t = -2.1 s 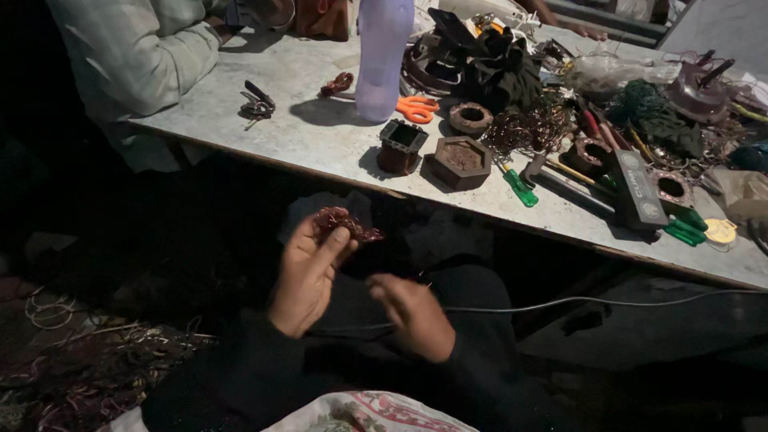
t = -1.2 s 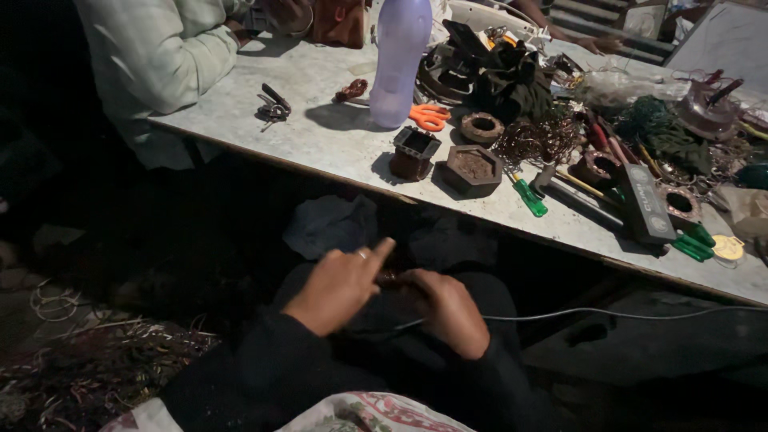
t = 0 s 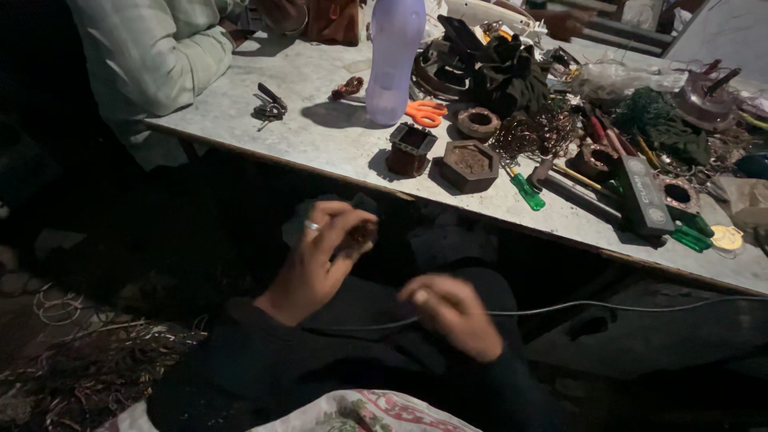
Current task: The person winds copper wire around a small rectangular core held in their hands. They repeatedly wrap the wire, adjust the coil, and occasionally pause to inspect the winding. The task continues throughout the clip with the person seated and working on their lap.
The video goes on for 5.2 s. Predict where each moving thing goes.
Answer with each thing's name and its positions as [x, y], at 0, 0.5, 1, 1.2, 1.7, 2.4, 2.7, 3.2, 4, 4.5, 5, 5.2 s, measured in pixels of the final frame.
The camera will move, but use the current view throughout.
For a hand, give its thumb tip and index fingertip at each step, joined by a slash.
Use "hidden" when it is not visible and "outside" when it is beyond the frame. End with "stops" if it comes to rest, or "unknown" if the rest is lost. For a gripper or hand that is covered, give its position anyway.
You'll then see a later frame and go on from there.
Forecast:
small copper wire coil: [362, 233] [387, 261] [364, 220] [351, 212] [378, 223] [454, 314] [459, 282] [465, 266] [468, 318] [440, 299] [406, 271] [384, 238]
left hand: [366, 248]/[371, 216] [386, 274]/[387, 234] [354, 225]/[356, 207] [369, 225]/[345, 199] [385, 239]/[377, 211] [452, 322]/[469, 302] [463, 307]/[472, 285] [462, 268]/[479, 252] [450, 317]/[494, 300] [418, 298]/[438, 285] [404, 279]/[415, 258] [373, 235]/[385, 216]
right hand: [416, 295]/[405, 297] [408, 294]/[401, 284] [408, 290]/[401, 285] [384, 329]/[375, 316] [484, 304]/[471, 311] [469, 336]/[462, 326] [449, 348]/[446, 329] [522, 327]/[511, 317] [496, 319]/[480, 321] [452, 300]/[448, 294] [421, 299]/[426, 272] [430, 287]/[424, 280]

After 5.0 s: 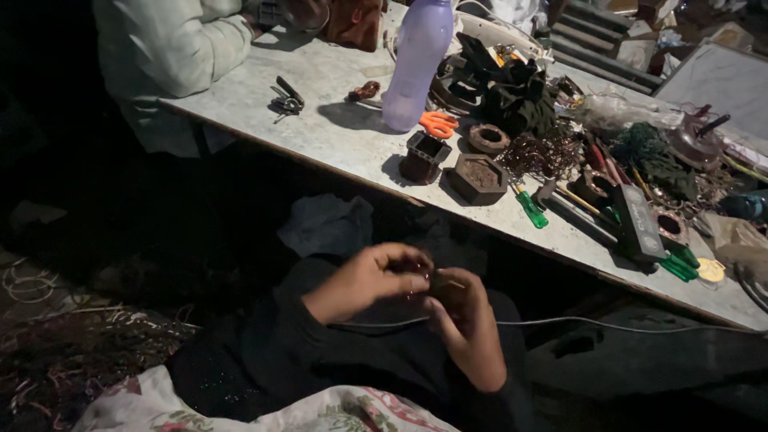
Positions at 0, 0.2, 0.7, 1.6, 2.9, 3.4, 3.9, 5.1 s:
small copper wire coil: [420, 275] [403, 240] [423, 245] [479, 296] [443, 306] [405, 270] [373, 239] [432, 290]
left hand: [418, 282]/[429, 263] [394, 236]/[406, 220] [428, 256]/[445, 221] [480, 298]/[493, 289] [443, 328]/[470, 269] [407, 277]/[412, 255] [388, 243]/[370, 217] [436, 305]/[442, 281]
right hand: [432, 304]/[439, 277] [440, 293]/[434, 286] [438, 335]/[429, 328] [494, 330]/[497, 310] [495, 297]/[482, 299] [449, 314]/[435, 286] [400, 324]/[380, 296] [449, 318]/[455, 299]

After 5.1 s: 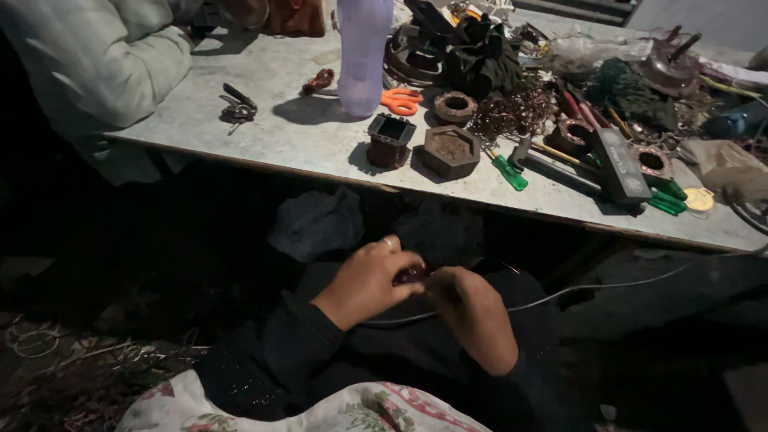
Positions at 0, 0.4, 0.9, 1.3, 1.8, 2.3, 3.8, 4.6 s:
small copper wire coil: [412, 275] [445, 290] [452, 283] [463, 265] [390, 210] [354, 199] [361, 271] [362, 243]
left hand: [419, 289]/[421, 264] [435, 316]/[452, 283] [457, 304]/[462, 273] [472, 285]/[479, 260] [379, 191]/[395, 185] [376, 209]/[373, 187] [369, 292]/[365, 255] [348, 245]/[352, 221]
right hand: [434, 300]/[437, 279] [471, 292]/[476, 267] [468, 318]/[480, 289] [480, 306]/[529, 272] [447, 309]/[452, 286] [396, 340]/[411, 331] [397, 308]/[399, 295] [443, 249]/[445, 244]

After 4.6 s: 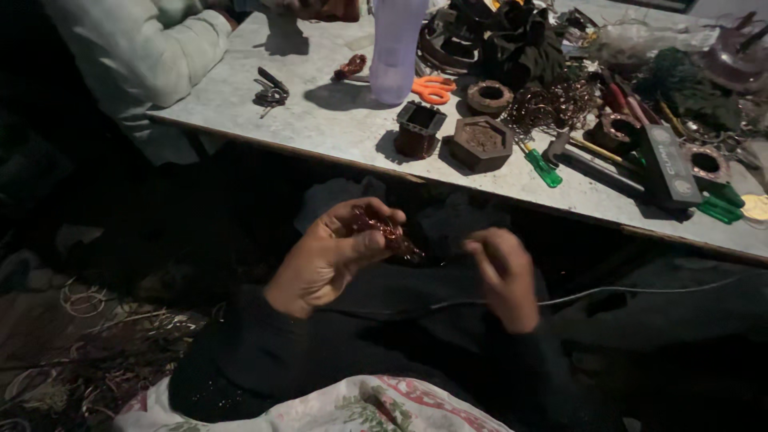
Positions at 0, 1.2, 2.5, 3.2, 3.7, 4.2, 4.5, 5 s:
small copper wire coil: [388, 235] [466, 275] [415, 187] [381, 194] [384, 218] [388, 245] [407, 255] [416, 264]
left hand: [373, 237]/[379, 213] [469, 297]/[486, 236] [425, 200]/[425, 169] [384, 205]/[384, 177] [405, 253]/[411, 223] [403, 267]/[379, 190] [413, 279]/[408, 212] [423, 284]/[419, 252]
right hand: [470, 247]/[472, 242] [481, 328]/[484, 311] outside unknown

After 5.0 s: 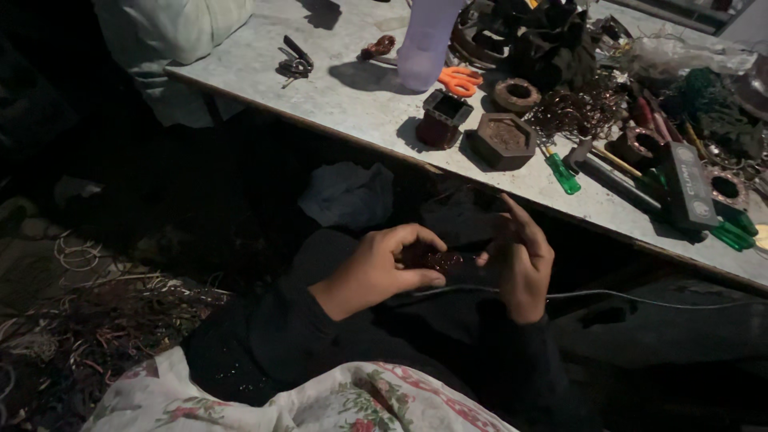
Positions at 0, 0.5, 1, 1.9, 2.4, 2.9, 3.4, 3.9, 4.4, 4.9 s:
small copper wire coil: [432, 259] [436, 245] [431, 204] [483, 262] [486, 254] [489, 246] [494, 266] [486, 309] [495, 274] [476, 237]
left hand: [437, 281]/[436, 248] [447, 268]/[440, 197] [435, 225]/[438, 196] [480, 277]/[490, 253] [487, 351]/[498, 341] [490, 264]/[498, 237] [489, 278]/[501, 256] [483, 326]/[500, 320] [494, 296]/[510, 281] [478, 240]/[488, 221]
right hand: [510, 244]/[505, 199] [517, 260]/[503, 215] [477, 291]/[473, 260] [567, 296]/[560, 288] [546, 320]/[544, 298] [518, 301]/[512, 290] [570, 320]/[564, 312] [581, 299]/[583, 291] [540, 286]/[540, 270] [486, 308]/[481, 299]

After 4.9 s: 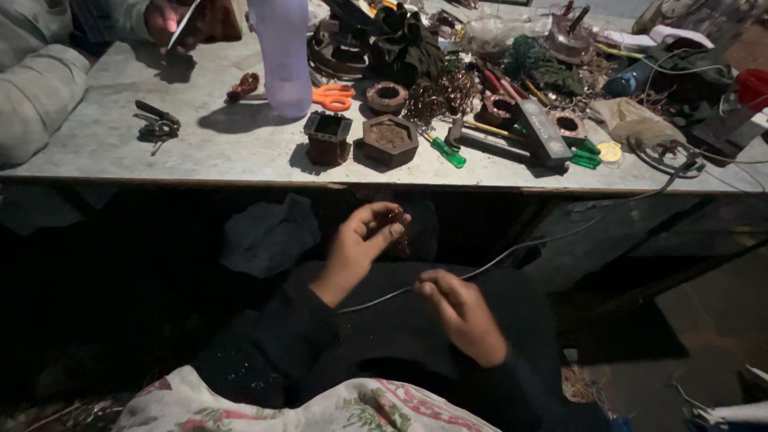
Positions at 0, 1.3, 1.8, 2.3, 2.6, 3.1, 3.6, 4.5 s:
small copper wire coil: [396, 228] [391, 283] [316, 224] [322, 243] [343, 246] [377, 279] [345, 244] [338, 248]
left hand: [399, 229]/[402, 210] [387, 294]/[401, 273] [316, 226]/[314, 197] [303, 227]/[331, 219] [347, 259]/[344, 234] [371, 298]/[381, 269] [355, 253]/[344, 231] [323, 230]/[353, 224]
right hand: [428, 287]/[421, 281] [421, 271]/[412, 256] [376, 273]/[365, 275] [346, 276]/[338, 267] [400, 269]/[388, 253] [389, 263]/[389, 261] [373, 264]/[363, 248] [361, 300]/[352, 289]

